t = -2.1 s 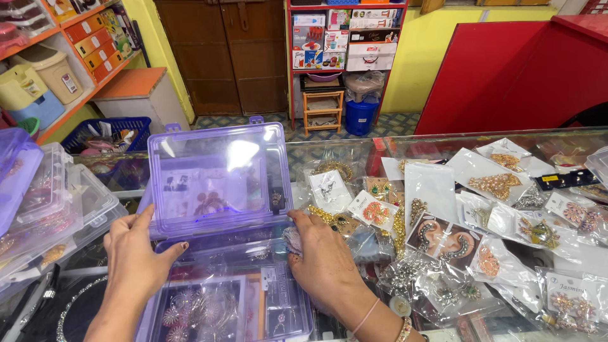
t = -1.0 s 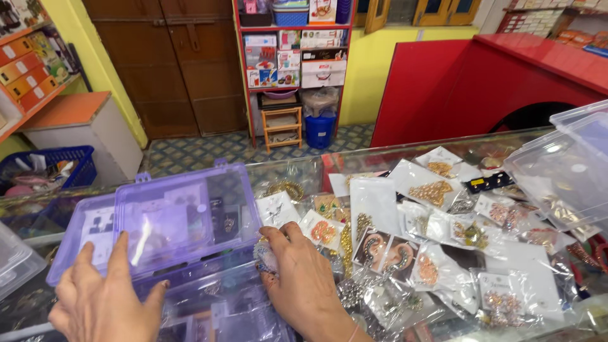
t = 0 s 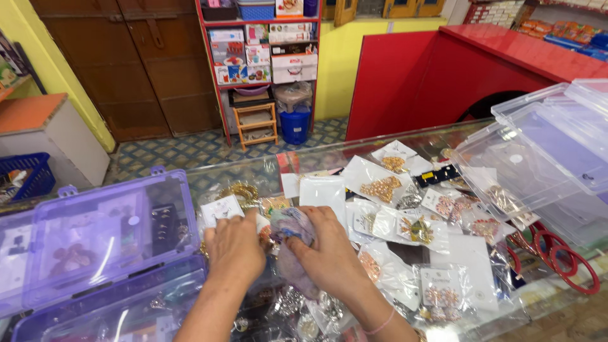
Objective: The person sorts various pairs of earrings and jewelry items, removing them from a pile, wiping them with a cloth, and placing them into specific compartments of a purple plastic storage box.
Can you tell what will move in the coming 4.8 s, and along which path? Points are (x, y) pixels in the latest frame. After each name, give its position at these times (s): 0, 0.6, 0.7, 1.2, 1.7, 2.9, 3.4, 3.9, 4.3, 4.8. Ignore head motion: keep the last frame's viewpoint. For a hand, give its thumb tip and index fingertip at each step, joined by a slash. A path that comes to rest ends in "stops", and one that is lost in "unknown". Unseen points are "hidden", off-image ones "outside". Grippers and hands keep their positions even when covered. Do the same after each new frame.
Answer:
pastel multicolored cloth: (293, 242) (250, 217) (233, 225) (246, 217) (244, 242) (175, 308) outside (171, 338) outside (236, 316)
orange and gold earrings on Jasmine card: (265, 231) (252, 245) (250, 247) (235, 263) (207, 269) hidden (171, 298) (148, 294) (155, 304) (182, 287)
left hand: (261, 246)/(251, 210) (237, 232)/(237, 205) (222, 251)/(224, 225) (223, 249)/(241, 242) (210, 284)/(209, 247) (156, 282)/(203, 252) (127, 277)/(181, 244) (127, 291)/(185, 245) (113, 293)/(173, 247) (154, 281)/(155, 251)
right hand: (291, 241)/(298, 211) (245, 248)/(248, 208) (235, 245)/(230, 209) (249, 221)/(247, 204) (243, 240)/(249, 212) (171, 323)/(172, 277) outside outside/(158, 325) outside (248, 333)/(230, 314)

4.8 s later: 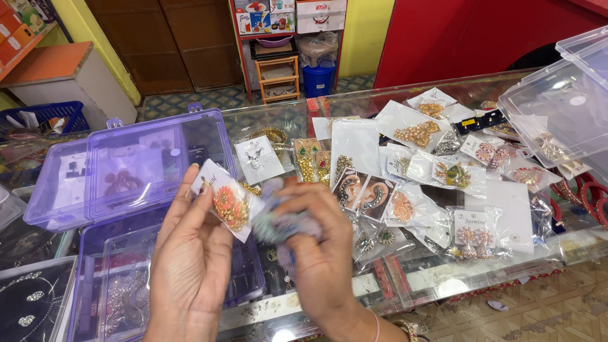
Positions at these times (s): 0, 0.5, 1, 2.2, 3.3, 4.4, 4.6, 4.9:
pastel multicolored cloth: (283, 223) (290, 202) (242, 193) (237, 191) (241, 218) (257, 231) (252, 231) (249, 244)
orange and gold earrings on Jasmine card: (228, 201) (224, 204) hidden (235, 234) (195, 208) (224, 214) (214, 222) (219, 226)
left hand: (203, 193)/(200, 169) (205, 187)/(201, 166) (194, 178)/(240, 154) (200, 176)/(242, 166) (145, 171)/(193, 153) (217, 206)/(216, 188) (208, 219)/(197, 201) (212, 225)/(192, 213)
right hand: (294, 239)/(277, 220) (288, 196)/(295, 167) (255, 221)/(227, 178) (242, 214)/(223, 172) (242, 234)/(231, 217) (231, 235)/(245, 224) (227, 239)/(242, 204) (233, 251)/(235, 218)

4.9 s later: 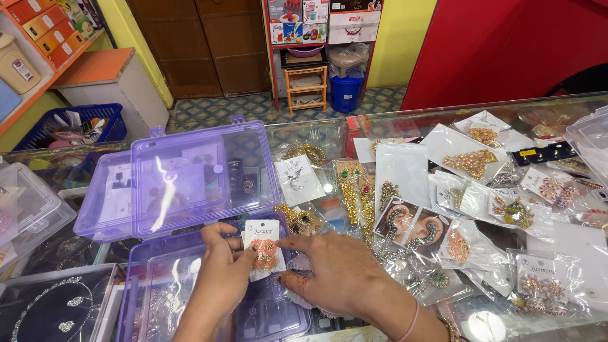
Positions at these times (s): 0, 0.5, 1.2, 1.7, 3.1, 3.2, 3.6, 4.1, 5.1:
pastel multicolored cloth: (297, 274) (296, 272) (295, 266) (319, 256) (509, 221) (501, 223) (489, 219) (491, 224) (451, 197)
peach earrings in white plastic packet: (457, 246) (457, 246) (457, 246) (457, 246) (472, 234) (468, 235) (458, 230) (459, 216) (371, 204)
left hand: (253, 246)/(233, 231) (277, 277)/(257, 228) (271, 276)/(252, 225) (284, 254)/(270, 212) (435, 241)/(436, 199) (423, 241)/(421, 199) (462, 254)/(429, 209) (456, 220)/(447, 208) (364, 201)/(373, 199)
right hand: (283, 283)/(281, 244) (289, 283)/(286, 242) (290, 280)/(281, 235) (312, 259)/(304, 216) (487, 233)/(486, 202) (484, 240)/(479, 201) (472, 233)/(467, 199) (473, 220)/(472, 189) (480, 163)/(463, 158)

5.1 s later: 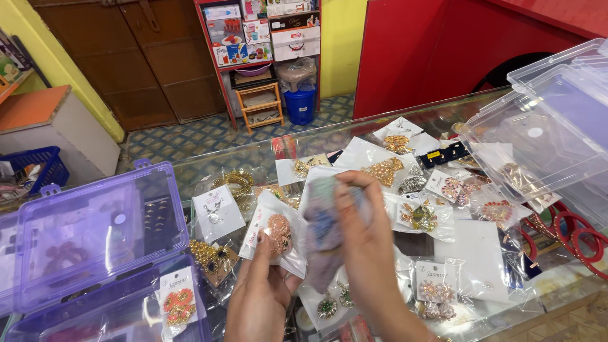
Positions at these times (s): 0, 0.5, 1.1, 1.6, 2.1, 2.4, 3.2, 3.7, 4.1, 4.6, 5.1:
purple plastic storage box with hinged lid: (106, 280) (106, 280) (106, 280) (106, 280) (106, 280) (106, 280) (106, 280) (106, 280) (106, 280) (132, 280) (129, 280)
pastel multicolored cloth: (325, 226) (269, 243) (224, 271) (220, 268) (176, 290) (192, 283) (202, 278) (218, 298) (228, 312) hidden hidden
orange and gold earrings on Jasmine card: (178, 300) (178, 300) (178, 300) (178, 300) (178, 300) (178, 300) (178, 300) (182, 284) (197, 284) (198, 285) (191, 286)
peach earrings in white plastic packet: (275, 235) (252, 251) (202, 265) (192, 265) (151, 261) (150, 264) (129, 295) (122, 322) (130, 321) stops
left hand: (257, 236)/(278, 229) (222, 248)/(252, 239) (198, 257)/(224, 237) (177, 262)/(216, 241) (163, 249)/(207, 234) (143, 250)/(193, 232) (80, 278)/(104, 277) (95, 301)/(108, 309) (111, 308)/(101, 302) outside/(79, 294) outside/(83, 285)
right hand: (345, 192)/(338, 185) (278, 245)/(265, 207) (222, 265)/(213, 241) (225, 276)/(200, 257) (182, 322)/(151, 311) (200, 310)/(178, 304) (171, 292)/(187, 275) outside/(137, 338) outside/(161, 337) (185, 325)/(173, 305) (177, 320)/(169, 301)

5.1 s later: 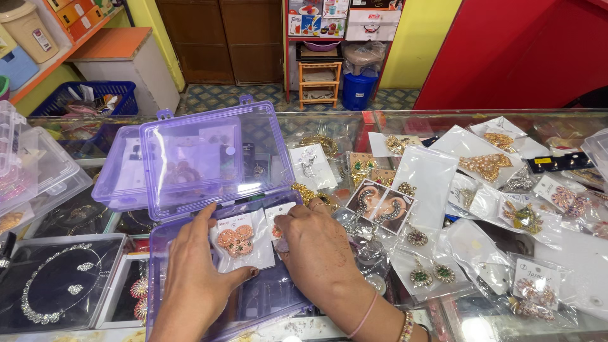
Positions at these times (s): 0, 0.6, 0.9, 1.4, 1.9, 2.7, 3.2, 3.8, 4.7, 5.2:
pastel multicolored cloth: hidden (279, 240) (276, 243) (326, 229) (472, 200) outside (607, 275) outside (511, 200) (427, 187)
pale pink flower earrings in clear Jasmine packet: (537, 288) (537, 288) (537, 288) (537, 288) (537, 288) (537, 288) (533, 274) (543, 263) (393, 187) (353, 195)
left hand: (255, 272)/(209, 199) (255, 265)/(212, 197) (252, 264)/(210, 200) (294, 234)/(282, 188) (417, 219)/(428, 167) (582, 285)/(573, 200) (559, 296)/(547, 249) (566, 260)/(560, 247) (395, 177)/(396, 173) (350, 190)/(354, 185)
right hand: (289, 248)/(283, 229) (277, 250)/(283, 232) (278, 250)/(286, 236) (316, 226)/(317, 209) (459, 194)/(458, 180) outside (599, 273)/(602, 256) outside (506, 210)/(520, 158) (423, 186)/(426, 145)

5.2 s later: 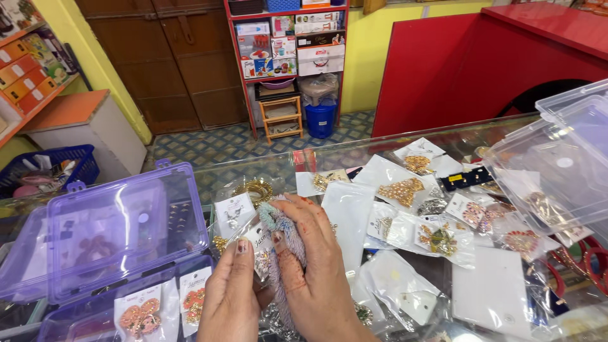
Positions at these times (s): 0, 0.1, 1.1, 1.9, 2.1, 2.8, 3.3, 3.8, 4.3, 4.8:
pastel multicolored cloth: (283, 247) (276, 247) (204, 264) (197, 268) (201, 271) (194, 305) (212, 271) (187, 311) (183, 291) (192, 306)
pale pink flower earrings in clear Jasmine packet: (257, 249) (252, 252) (211, 217) (205, 220) (202, 221) (173, 244) (167, 246) (161, 249) (164, 244) (162, 260)
left hand: (242, 248)/(257, 238) (236, 247)/(253, 235) (190, 259)/(216, 235) (160, 261)/(190, 219) (154, 259)/(191, 222) (159, 258)/(156, 235) (180, 245)/(219, 221) (115, 256)/(176, 215) (133, 255)/(200, 218) (111, 259)/(176, 219)
right hand: (282, 245)/(277, 205) (275, 256)/(268, 211) (208, 295)/(189, 246) (196, 306)/(182, 253) (206, 287)/(199, 238) (179, 310)/(179, 269) (200, 273)/(204, 228) (198, 326)/(172, 286) (191, 307)/(177, 262) (202, 327)/(174, 294)

